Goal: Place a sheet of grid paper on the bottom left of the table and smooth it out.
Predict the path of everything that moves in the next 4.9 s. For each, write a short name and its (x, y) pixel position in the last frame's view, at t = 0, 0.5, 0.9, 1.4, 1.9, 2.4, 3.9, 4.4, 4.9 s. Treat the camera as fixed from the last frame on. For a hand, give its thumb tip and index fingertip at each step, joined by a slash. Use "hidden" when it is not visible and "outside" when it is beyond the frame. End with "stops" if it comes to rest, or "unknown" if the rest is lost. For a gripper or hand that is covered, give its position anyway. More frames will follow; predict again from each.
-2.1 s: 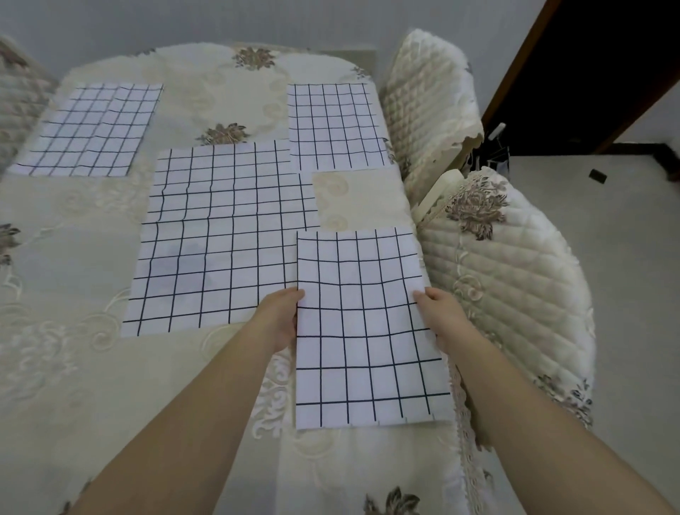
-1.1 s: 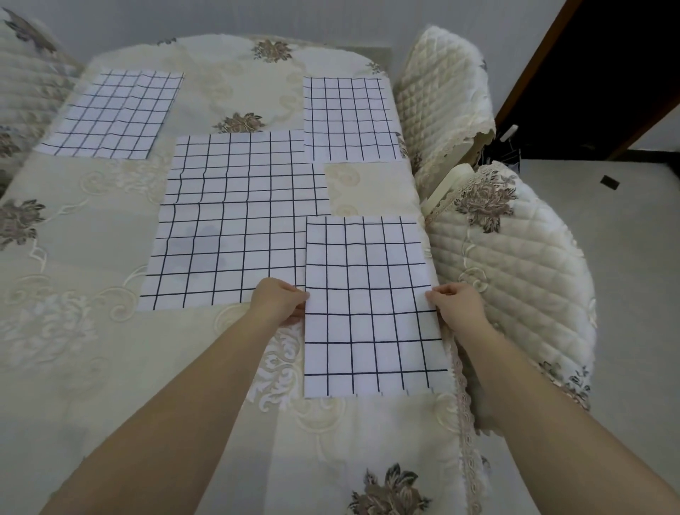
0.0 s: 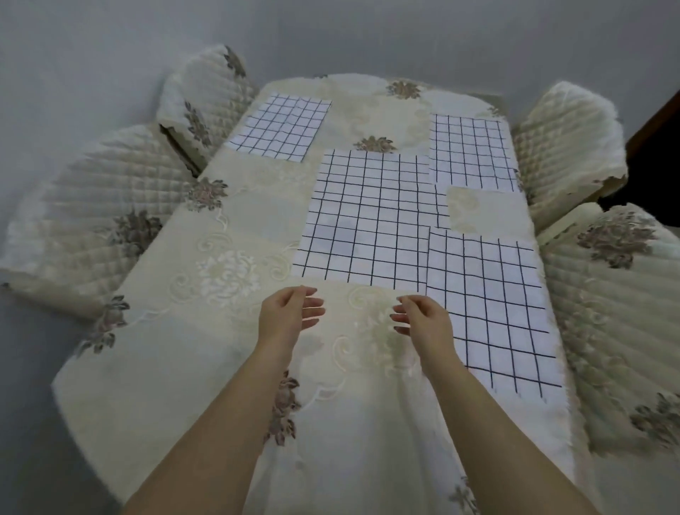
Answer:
white grid-patterned sheet: (372, 212) (372, 212) (372, 212) (365, 217) (357, 221) (341, 214) (326, 201) (322, 227) (319, 246)
left hand: (302, 292)/(315, 295) (290, 275)/(293, 263) (321, 279)/(319, 244) (316, 277)/(312, 272) (300, 259)/(301, 259) (262, 216)/(271, 213) (185, 45)/(188, 47) (223, 102)/(225, 103) (224, 182)/(234, 189)
right hand: (406, 301)/(399, 302) (359, 288)/(359, 285) (349, 281)/(367, 257) (346, 275)/(356, 257) (359, 289)/(356, 263) (412, 282)/(399, 268) (479, 78)/(475, 104) (480, 116)/(449, 141) (417, 227)/(414, 220)

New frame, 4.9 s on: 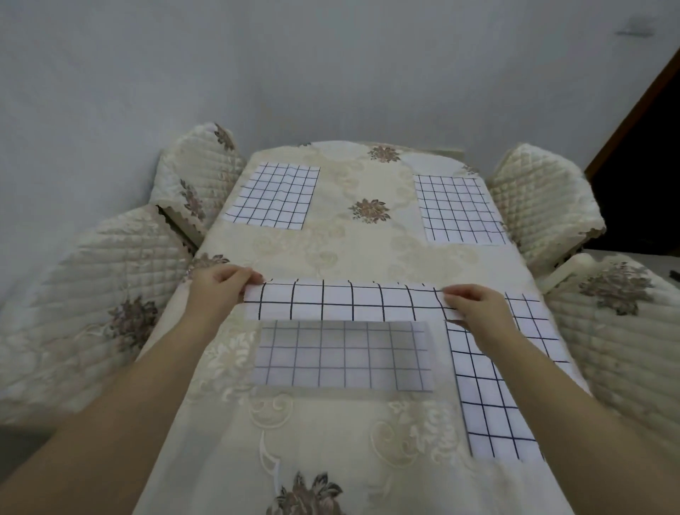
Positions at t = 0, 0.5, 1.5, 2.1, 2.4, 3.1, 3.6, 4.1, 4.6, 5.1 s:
white grid-patterned sheet: (345, 324) (344, 332) (344, 334) (344, 334) (344, 334) (344, 334) (344, 334) (346, 335) (351, 348) (358, 371)
left hand: (248, 271)/(259, 278) (261, 326)/(269, 329) (338, 319)/(334, 287) (315, 310)/(300, 288) (312, 325)/(301, 302) (305, 348)/(294, 323) (258, 353)/(233, 340) (288, 369)/(283, 367) (327, 401)/(326, 400) (273, 364)/(270, 376)
right hand: (445, 298)/(442, 292) (431, 349)/(427, 338) (343, 310)/(345, 290) (373, 310)/(390, 289) (360, 318)/(376, 297) (376, 346)/(395, 321) (367, 363)/(368, 349) (338, 381)/(333, 406) (350, 391)/(349, 394) (396, 424)/(401, 420)

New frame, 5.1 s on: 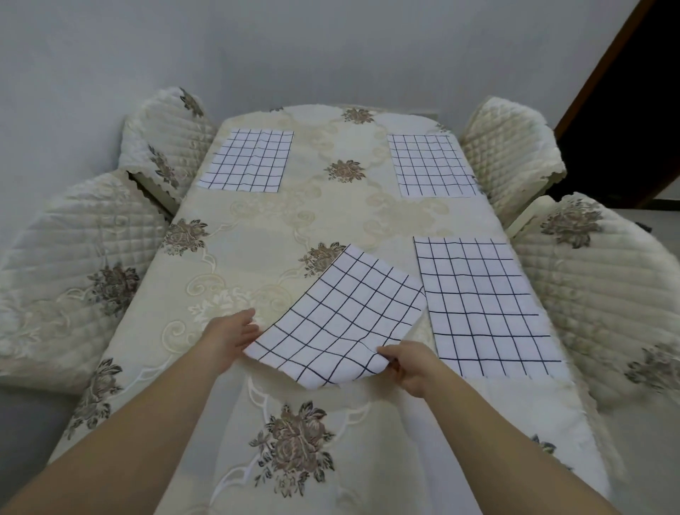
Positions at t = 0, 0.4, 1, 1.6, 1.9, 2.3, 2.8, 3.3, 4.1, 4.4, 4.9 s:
white grid-patterned sheet: (340, 316) (360, 339) (318, 332) (220, 322) (220, 306) (222, 294) (215, 286) (204, 285) stops
left hand: (257, 310)/(256, 324) (313, 328)/(308, 333) (266, 333)/(262, 333) (163, 321)/(155, 323) (163, 307)/(161, 310) (169, 294)/(167, 297) (160, 283)/(159, 288) (145, 289)/(146, 286) (154, 272)/(153, 265) (187, 251)/(191, 240) (210, 253)/(213, 235)
right hand: (375, 354)/(380, 350) (402, 358)/(416, 358) (364, 339)/(365, 346) (263, 321)/(260, 326) (258, 301)/(259, 304) (261, 288)/(262, 291) (257, 278)/(264, 286) (247, 294)/(248, 295) (259, 277)/(264, 284) (221, 249)/(228, 244) (214, 253)/(221, 234)

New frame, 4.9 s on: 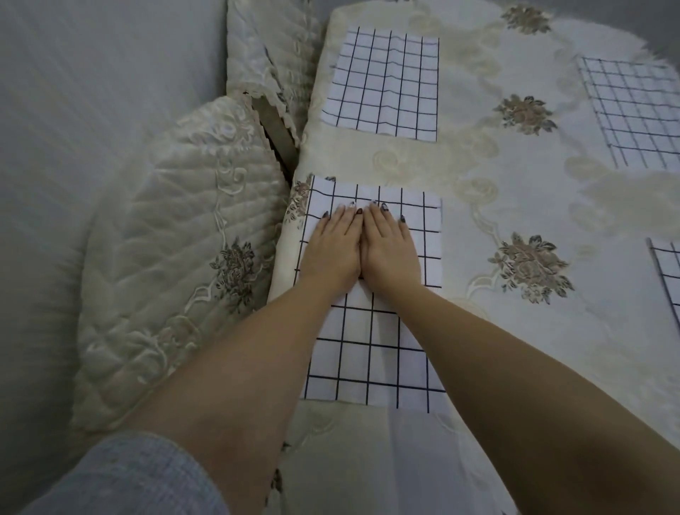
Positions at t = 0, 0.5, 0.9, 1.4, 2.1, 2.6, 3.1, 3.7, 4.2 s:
left hand: (359, 236)/(357, 207) (358, 227)/(346, 194) (348, 323)/(337, 283) (346, 345)/(319, 304) (341, 331)/(322, 299) (460, 412)/(473, 406) outside outside outside
right hand: (364, 237)/(369, 206) (393, 239)/(414, 213) (370, 319)/(378, 277) (361, 343)/(384, 300) (420, 339)/(440, 310) (576, 453)/(556, 433) outside outside outside

